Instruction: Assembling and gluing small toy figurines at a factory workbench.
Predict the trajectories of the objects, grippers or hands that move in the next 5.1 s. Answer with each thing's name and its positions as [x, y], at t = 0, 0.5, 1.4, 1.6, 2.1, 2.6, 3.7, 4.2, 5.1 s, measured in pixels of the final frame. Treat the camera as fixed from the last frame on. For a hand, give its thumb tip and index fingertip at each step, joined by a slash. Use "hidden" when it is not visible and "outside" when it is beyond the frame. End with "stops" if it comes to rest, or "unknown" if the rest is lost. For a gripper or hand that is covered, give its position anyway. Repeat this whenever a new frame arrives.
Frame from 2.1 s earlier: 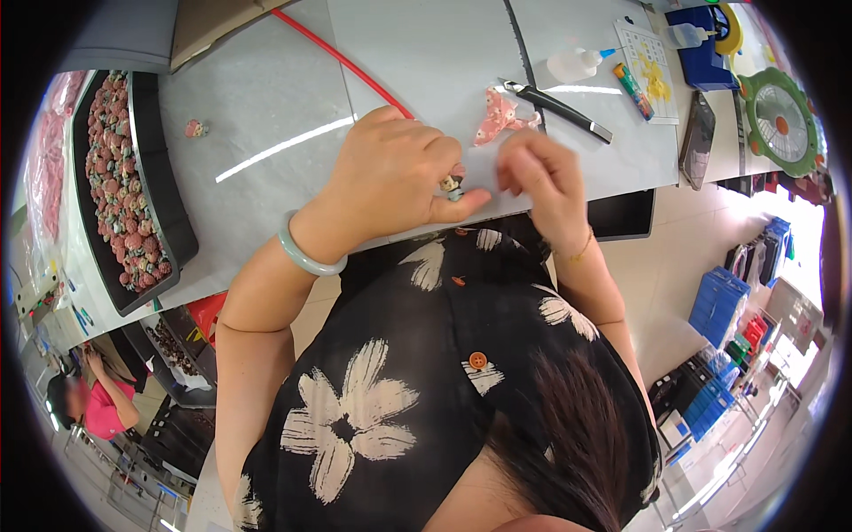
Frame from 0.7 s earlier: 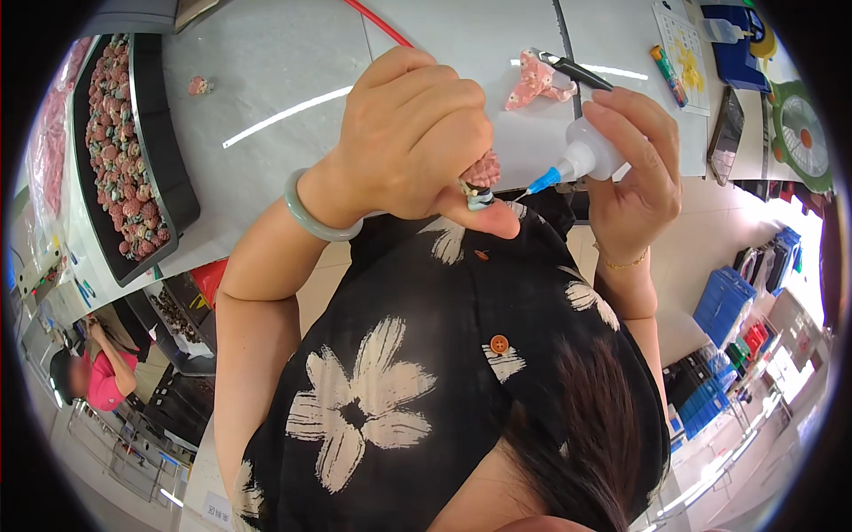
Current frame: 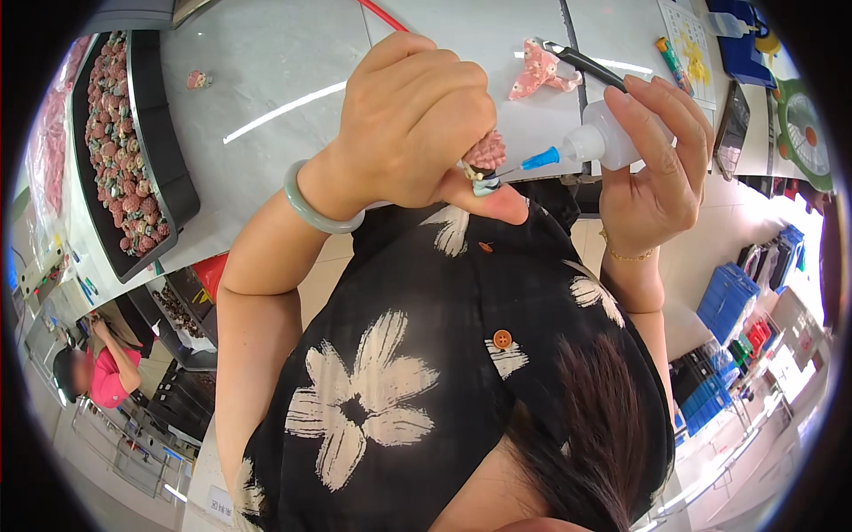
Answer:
pink-haired toy figurine: [485, 162] [482, 172] [488, 134] [497, 143] [504, 141] [503, 147] [451, 212] [448, 214] [458, 182]
glue bottle with blue needle tip: [610, 136] [611, 140] [654, 95] [662, 61] [646, 31] [645, 31] [635, 35] stops
black tweezers: [594, 69] [594, 69] [594, 69] [594, 69] [594, 69] [594, 69] [594, 69] [594, 69] [621, 73]
left hand: [518, 238]/[464, 121] [509, 242]/[466, 131] [525, 138]/[461, 116] [536, 148]/[471, 123] [545, 151]/[479, 117] [540, 152]/[476, 123] [495, 241]/[416, 161] unknown
right hand: [610, 131]/[602, 94] [609, 132]/[610, 105] [646, 96]/[650, 66] [650, 66]/[660, 47] [631, 22]/[649, 13] [639, 25]/[672, 13] [473, 219]/[460, 181] [469, 226]/[457, 183] [631, 85]/[626, 66]

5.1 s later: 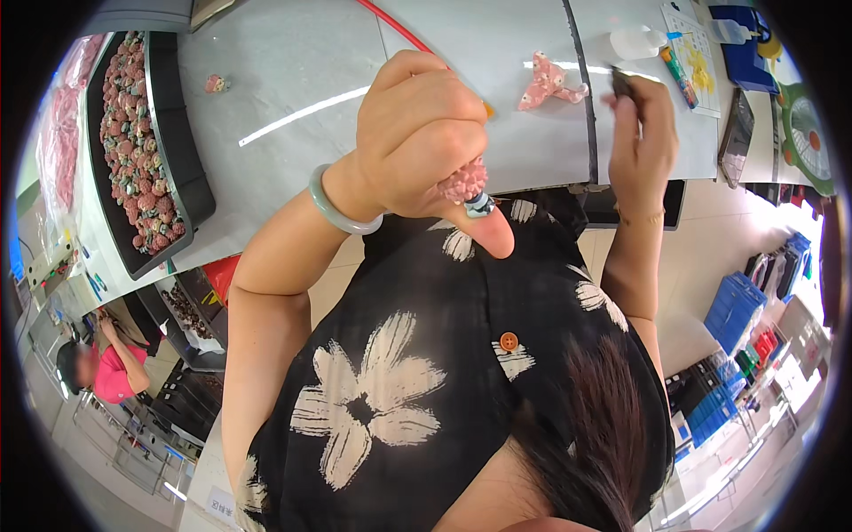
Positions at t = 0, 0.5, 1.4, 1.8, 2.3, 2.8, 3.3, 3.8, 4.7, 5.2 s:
pink-haired toy figurine: [470, 188] [475, 193] [485, 179] [490, 165] [510, 146] [501, 162] [558, 160] hidden hidden hidden
black tweezers: [620, 85] [527, 197] [534, 193] [586, 88] [604, 92] stops
left hand: [501, 269]/[477, 143] [511, 225]/[480, 150] [508, 256]/[478, 148] [532, 221]/[472, 144] [529, 191]/[467, 133] [524, 184]/[475, 142] [580, 198]/[568, 120] unknown
right hand: [628, 97]/[624, 79] [500, 208]/[525, 184] [517, 183]/[544, 168] [570, 79]/[564, 62] [535, 143]/[491, 157] [530, 161]/[487, 176] [590, 166]/[549, 180] [604, 170]/[607, 160] [642, 148]/[644, 146] [594, 135]/[611, 114]

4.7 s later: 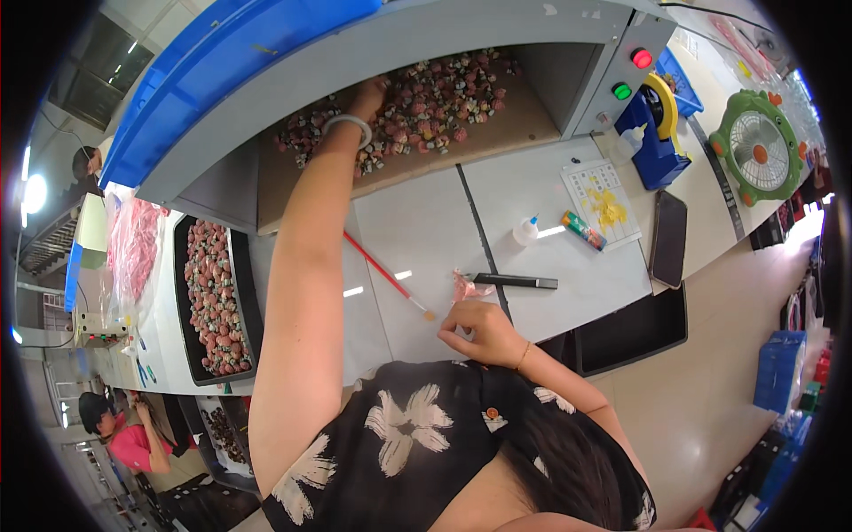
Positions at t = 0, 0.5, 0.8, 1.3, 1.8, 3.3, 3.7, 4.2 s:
pink-haired toy figurine: hidden [405, 304] [403, 340] [394, 341] [385, 344] stops
glue bottle with blue needle tip: [526, 231] [526, 231] [526, 231] [526, 231] [526, 231] [471, 325] [464, 331] [454, 334]
left hand: [382, 80]/[376, 76] [395, 302]/[404, 281] [393, 341]/[401, 325] [396, 362]/[392, 324] [394, 358]/[389, 334] [390, 355]/[381, 328] [390, 359]/[382, 333] [391, 360]/[383, 334]
right hand: [445, 334]/[450, 331] [428, 333]/[435, 319] [407, 352]/[412, 344] [407, 348]/[395, 349] [485, 245]/[500, 223] [448, 322]/[433, 314] [449, 325]/[430, 321] [449, 324]/[429, 322]

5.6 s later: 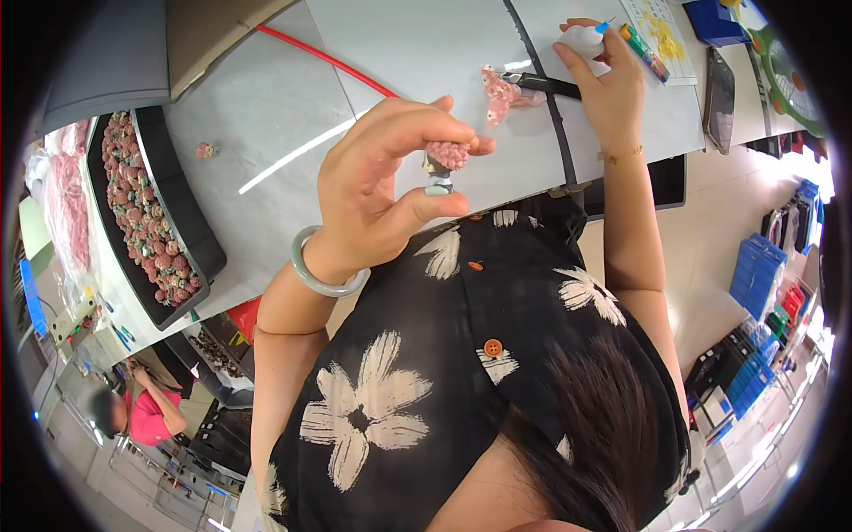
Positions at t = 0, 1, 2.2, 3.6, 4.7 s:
pink-haired toy figurine: [443, 166] [384, 119] [399, 126] [390, 131] [396, 138]
black tweezers: [552, 86] [552, 86] [552, 86] [537, 108] [452, 144]
pink patterned cloth scrap: [505, 94] [505, 94] [484, 92] [445, 142] [445, 142]
left hand: [480, 208]/[469, 129] [319, 151]/[421, 100] [415, 167]/[412, 97] [396, 175]/[397, 93] [428, 180]/[397, 107]
right hand: [562, 45]/[571, 27] [550, 41]/[562, 29] [508, 111]/[492, 100] [514, 112]/[501, 84] [419, 161]/[442, 139]

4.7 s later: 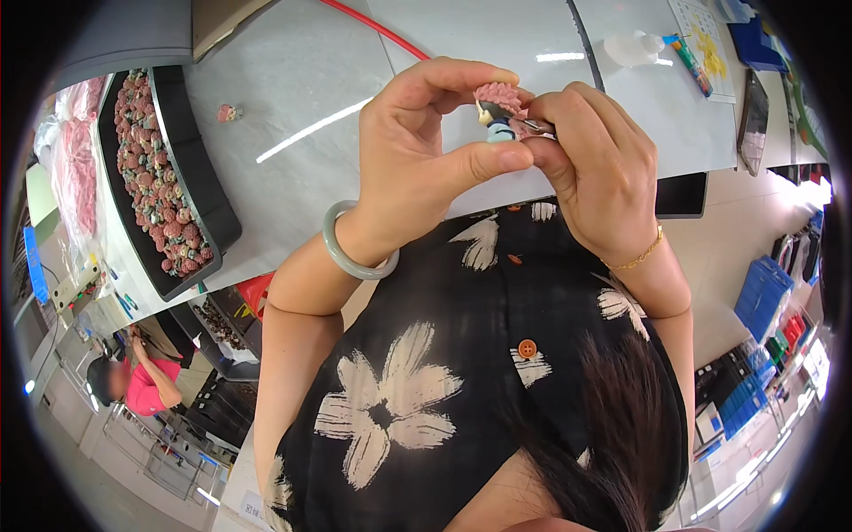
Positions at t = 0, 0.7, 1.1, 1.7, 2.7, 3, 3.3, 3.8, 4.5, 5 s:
pink-haired toy figurine: [497, 112] [500, 108] [499, 120] [509, 132] [511, 129] stops
glue bottle with blue needle tip: [632, 48] [632, 48] [632, 48] [622, 93] [620, 122] [622, 123] [626, 124] [626, 124] [627, 124] [641, 28]
black tweezers: [549, 130] [578, 77] [590, 92] stops
left hand: [528, 165]/[501, 77] [525, 138]/[512, 72] [528, 145]/[524, 78] [517, 151]/[517, 100] [520, 152]/[510, 96] [524, 152]/[511, 102] [527, 154]/[513, 111] [523, 156]/[512, 103] [529, 150]/[517, 108] [536, 159]/[528, 103]
right hand: [510, 142]/[543, 123] [576, 82]/[572, 67] [606, 87]/[641, 74] [601, 97]/[605, 64] [624, 127]/[606, 90] [627, 124]/[611, 93] [629, 121]/[616, 96] unknown

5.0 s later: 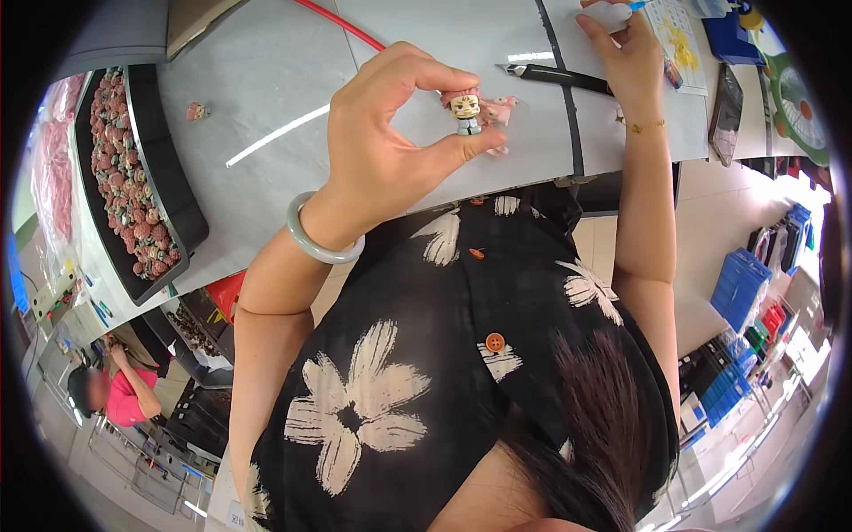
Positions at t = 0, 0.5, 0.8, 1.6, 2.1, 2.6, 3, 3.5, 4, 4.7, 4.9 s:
pink-haired toy figurine: [465, 110] [458, 117] [459, 121] [457, 131] [464, 141] [461, 139] [460, 140] [459, 141] [458, 145] [445, 128] [428, 148]
glue bottle with blue needle tip: [606, 16] [588, 20] stops
black tweezers: [566, 78] [546, 74] [534, 129] [503, 130] [507, 142] [506, 141] [507, 141] [505, 145] [505, 152] [595, 95] [610, 109]
left hand: [487, 141]/[474, 82] [477, 136]/[465, 84] [478, 141]/[467, 105] [454, 143]/[465, 110] [463, 159]/[468, 122] [469, 155]/[465, 124] [475, 152]/[466, 127] [460, 159]/[464, 123] [462, 161]/[461, 129] [465, 146]/[452, 110] [454, 168]/[438, 129]
right hand: [591, 35]/[612, 10] [543, 80]/[541, 59] [532, 123]/[535, 111] [470, 155]/[520, 128] [474, 164]/[523, 139] [474, 161]/[520, 139] [475, 160]/[521, 140] [476, 162]/[521, 143] [476, 167]/[522, 150] [554, 107]/[557, 87] [706, 82]/[713, 77]

